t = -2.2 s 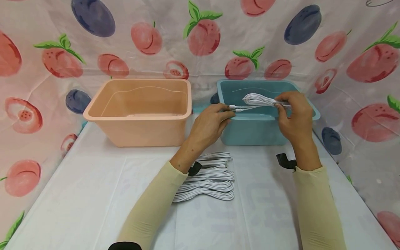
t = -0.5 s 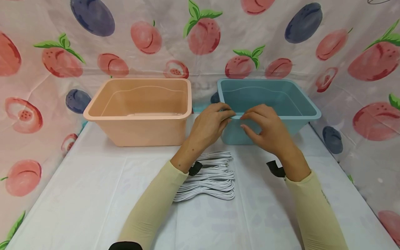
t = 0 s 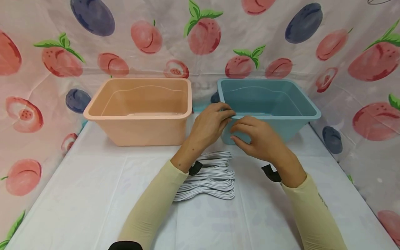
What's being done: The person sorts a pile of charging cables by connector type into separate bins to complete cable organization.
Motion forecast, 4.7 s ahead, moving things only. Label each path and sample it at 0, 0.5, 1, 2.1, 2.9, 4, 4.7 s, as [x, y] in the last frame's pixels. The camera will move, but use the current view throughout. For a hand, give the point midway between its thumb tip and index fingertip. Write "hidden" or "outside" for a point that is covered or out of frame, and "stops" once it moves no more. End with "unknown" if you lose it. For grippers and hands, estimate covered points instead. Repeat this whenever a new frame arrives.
right hand: [232, 138] [222, 147] [215, 150] [208, 155] [206, 155] [213, 150] [222, 147]

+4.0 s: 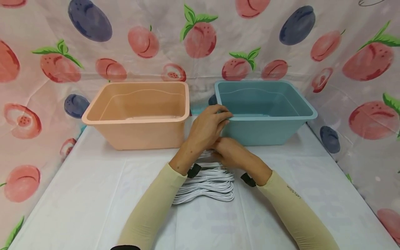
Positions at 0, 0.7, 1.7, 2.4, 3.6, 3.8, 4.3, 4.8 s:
coiled white charging cable: [207, 153] [214, 151] [232, 143] [243, 135] [256, 111] [256, 112] hidden hidden
right hand: [211, 152] [220, 149] [242, 141] [257, 133] [270, 108] [269, 110] [269, 112] [261, 117]

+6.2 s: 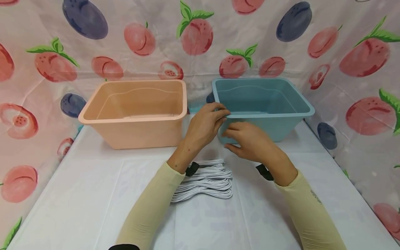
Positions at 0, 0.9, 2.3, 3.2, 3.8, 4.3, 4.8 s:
coiled white charging cable: [209, 162] [209, 162] [200, 164] [200, 162] [201, 161] [202, 160] [206, 157]
right hand: [225, 143] [206, 156] [198, 164] [200, 161] [202, 159] [209, 159] [216, 153]

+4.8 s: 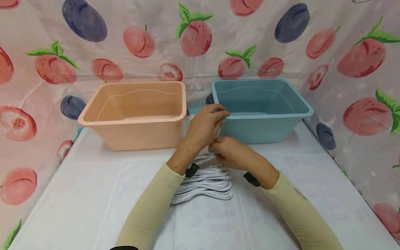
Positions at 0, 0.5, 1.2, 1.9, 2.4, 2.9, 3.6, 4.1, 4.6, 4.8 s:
coiled white charging cable: [206, 158] [211, 154] [221, 148] [232, 141] [239, 134] [242, 125] [248, 113] [251, 111] stops
right hand: [215, 154] [224, 150] [234, 145] [245, 139] [254, 131] [260, 121] [266, 109] stops

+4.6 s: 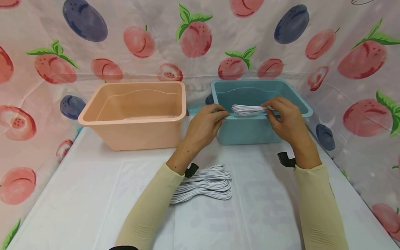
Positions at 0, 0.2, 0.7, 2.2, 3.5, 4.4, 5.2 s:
right hand: [265, 108] [264, 108] [263, 110] [236, 127] [215, 148] [209, 158] [203, 167]

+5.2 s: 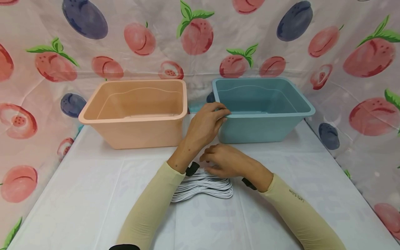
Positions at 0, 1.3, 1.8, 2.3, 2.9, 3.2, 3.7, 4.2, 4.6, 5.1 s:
coiled white charging cable: [203, 170] [200, 171] [200, 171] [201, 171] [201, 168] [202, 165] [204, 161] [207, 157] [209, 156] [206, 157]
right hand: [204, 166] [201, 169] [200, 169] [201, 168] [205, 167] [209, 166] [214, 162] [217, 157] [217, 154] [212, 155]

